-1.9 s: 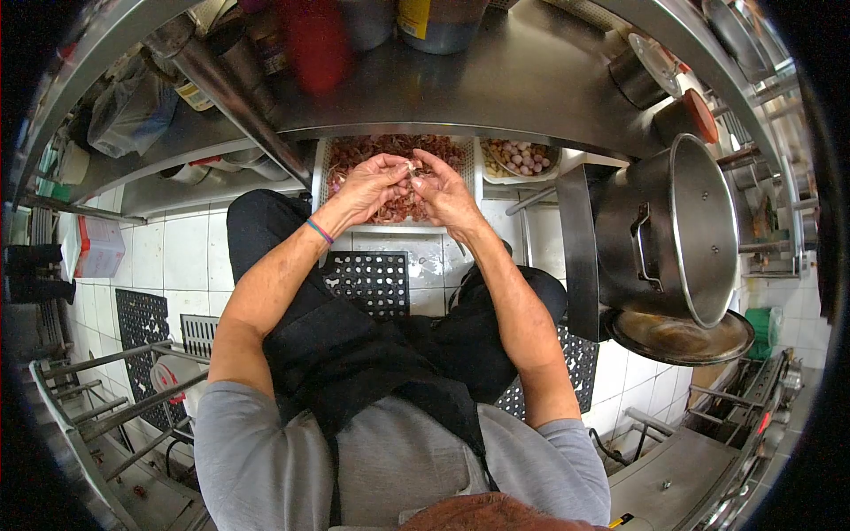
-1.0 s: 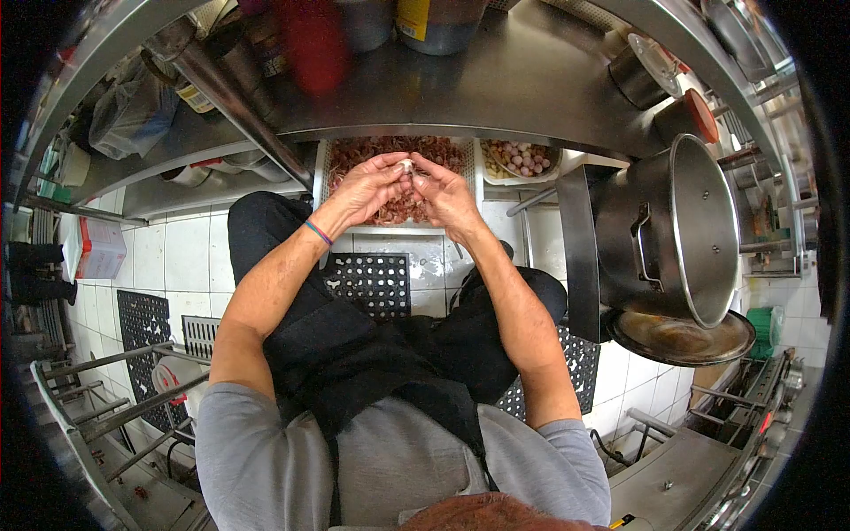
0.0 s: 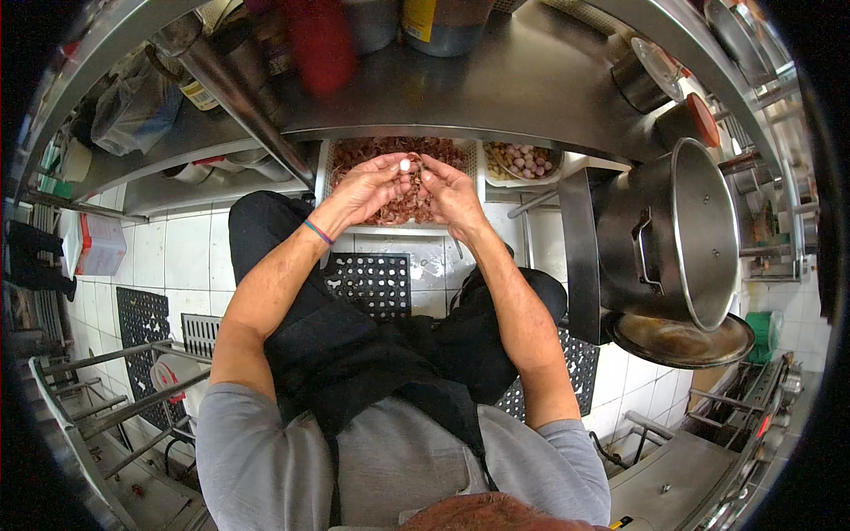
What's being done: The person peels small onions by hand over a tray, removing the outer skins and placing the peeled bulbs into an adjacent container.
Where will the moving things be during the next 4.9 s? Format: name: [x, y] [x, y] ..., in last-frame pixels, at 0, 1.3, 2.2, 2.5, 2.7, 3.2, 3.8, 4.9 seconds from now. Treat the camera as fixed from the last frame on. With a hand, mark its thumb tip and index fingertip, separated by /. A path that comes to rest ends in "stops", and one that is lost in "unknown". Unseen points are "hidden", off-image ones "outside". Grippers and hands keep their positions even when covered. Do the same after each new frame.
right hand: [426, 175]/[423, 159] [415, 179]/[413, 173] [429, 174]/[417, 167] [419, 180]/[416, 162] [415, 185]/[417, 162] [430, 171]/[423, 161] [430, 177]/[436, 163] [412, 185]/[407, 168]

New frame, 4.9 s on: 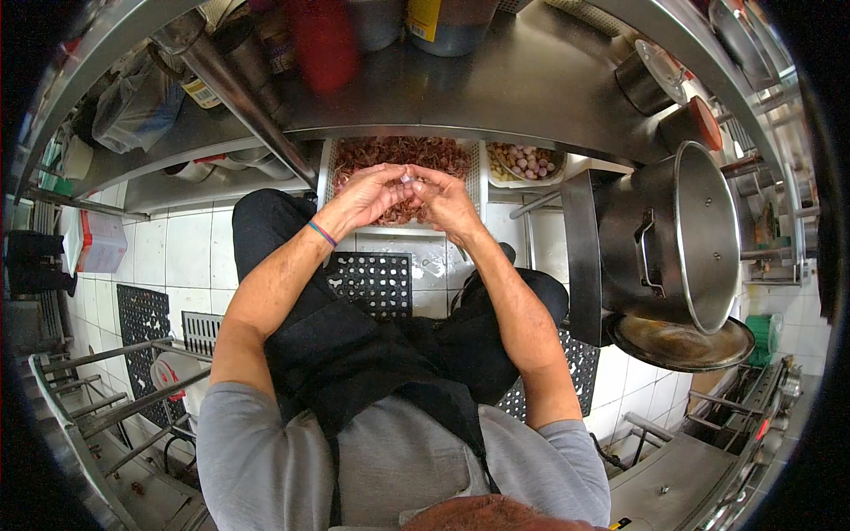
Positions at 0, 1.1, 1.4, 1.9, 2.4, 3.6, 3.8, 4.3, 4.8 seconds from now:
small paring knife: [420, 190] [449, 192] [436, 192] [425, 190] [424, 190] [422, 188] [421, 186] [421, 187] [425, 192]
right hand: [416, 185]/[411, 169] [451, 166]/[450, 164] [432, 173]/[434, 173] [417, 184]/[417, 170] [420, 179]/[417, 167] [418, 180]/[415, 170] [414, 182]/[413, 169] [413, 184]/[412, 170] [420, 176]/[414, 173]

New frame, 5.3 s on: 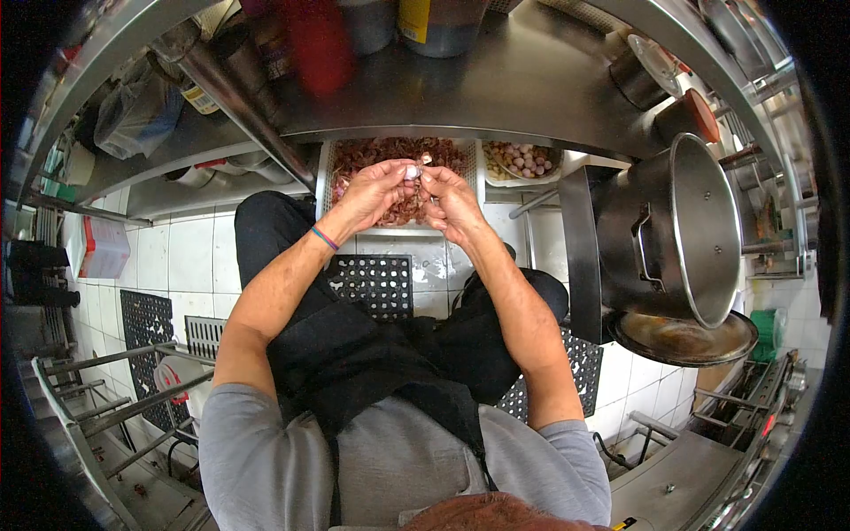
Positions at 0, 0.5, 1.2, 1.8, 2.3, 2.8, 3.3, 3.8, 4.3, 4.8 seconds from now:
small paring knife: [425, 195] [426, 193] [435, 188] [438, 190] [481, 170] [470, 181] [461, 190] [453, 191] [484, 171] [461, 180]
small pink shallot: [412, 173] [411, 172] [403, 171] [396, 170] [426, 192] [429, 185] [432, 179] [436, 171] hidden hidden
left hand: [404, 170]/[414, 165] [405, 168]/[415, 165] [395, 165]/[410, 159] [388, 163]/[403, 167] [426, 183]/[431, 185] [461, 171]/[463, 171] [418, 189]/[418, 190] [432, 175]/[437, 180] [429, 167]/[417, 160] [390, 196]/[393, 193]
right hand: [427, 175]/[421, 175] [429, 171]/[423, 173] [439, 162]/[432, 162] [434, 168]/[437, 165] [479, 173]/[494, 165] [469, 205]/[479, 193] [468, 209]/[476, 158] [463, 202]/[469, 174] [490, 189]/[492, 174] [473, 189]/[472, 182]

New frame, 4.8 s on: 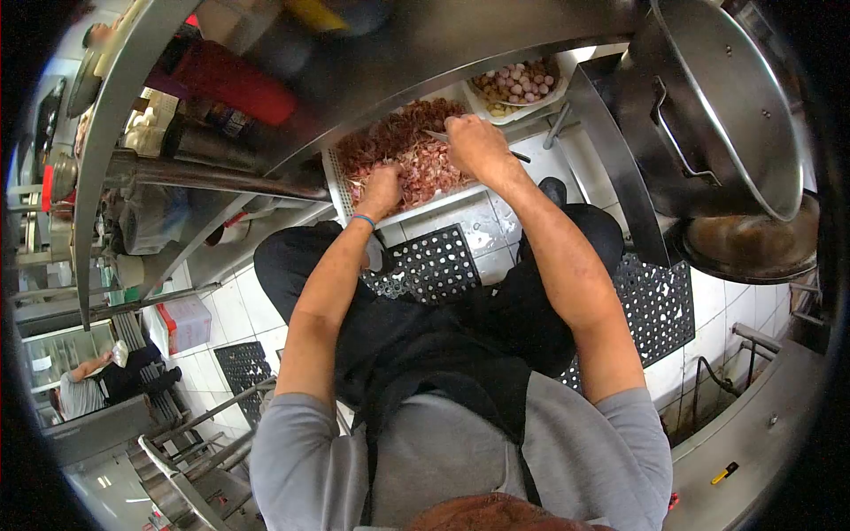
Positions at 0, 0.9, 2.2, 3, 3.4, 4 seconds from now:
small paring knife: [445, 138] [440, 132] [400, 147] [400, 142] stops
small shallot with dry stem: hidden [403, 155] [390, 139] [392, 134] [391, 132] [384, 136]
left hand: [400, 178]/[403, 174] [407, 164]/[408, 158] [381, 132]/[392, 132] [387, 132]/[396, 129] [384, 130]/[394, 123] [380, 131]/[391, 130]
right hand: [460, 141]/[458, 135] [446, 137]/[441, 125] [395, 148]/[399, 133] [392, 140]/[401, 127] [390, 141]/[396, 133] [389, 146]/[392, 138]

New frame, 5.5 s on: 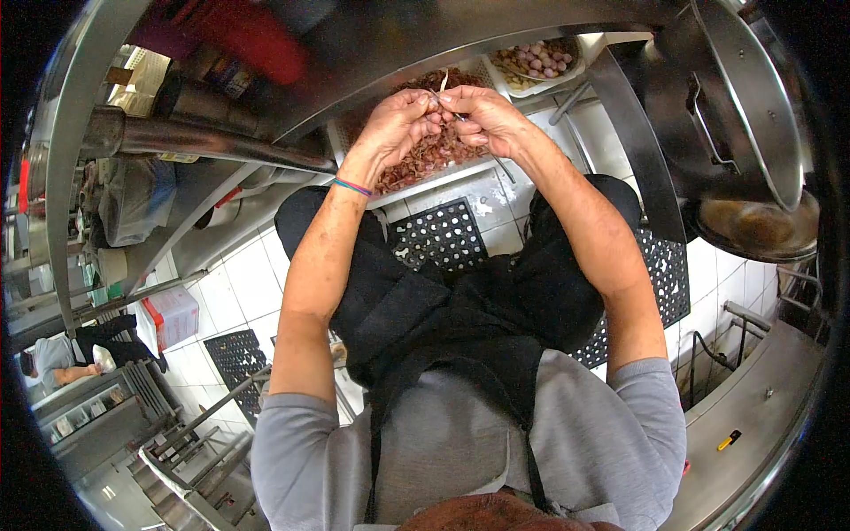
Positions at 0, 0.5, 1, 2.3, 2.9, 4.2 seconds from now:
left hand: [429, 97]/[439, 100] [416, 93]/[427, 90] [411, 92]/[420, 92] [427, 90]/[437, 86] [428, 92]/[442, 88] [418, 94]/[428, 89]

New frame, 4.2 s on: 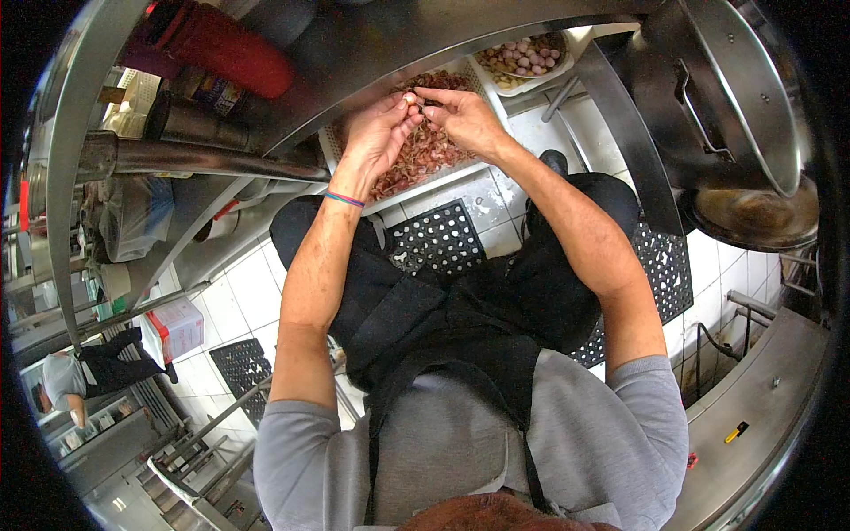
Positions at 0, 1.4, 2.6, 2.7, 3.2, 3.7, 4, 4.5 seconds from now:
right hand: [427, 111]/[419, 94] [432, 97]/[423, 91] [424, 115]/[419, 99] [425, 115]/[420, 99] [427, 110]/[426, 103] [422, 110]/[422, 97] [423, 104]/[420, 99] [437, 92]/[429, 92]

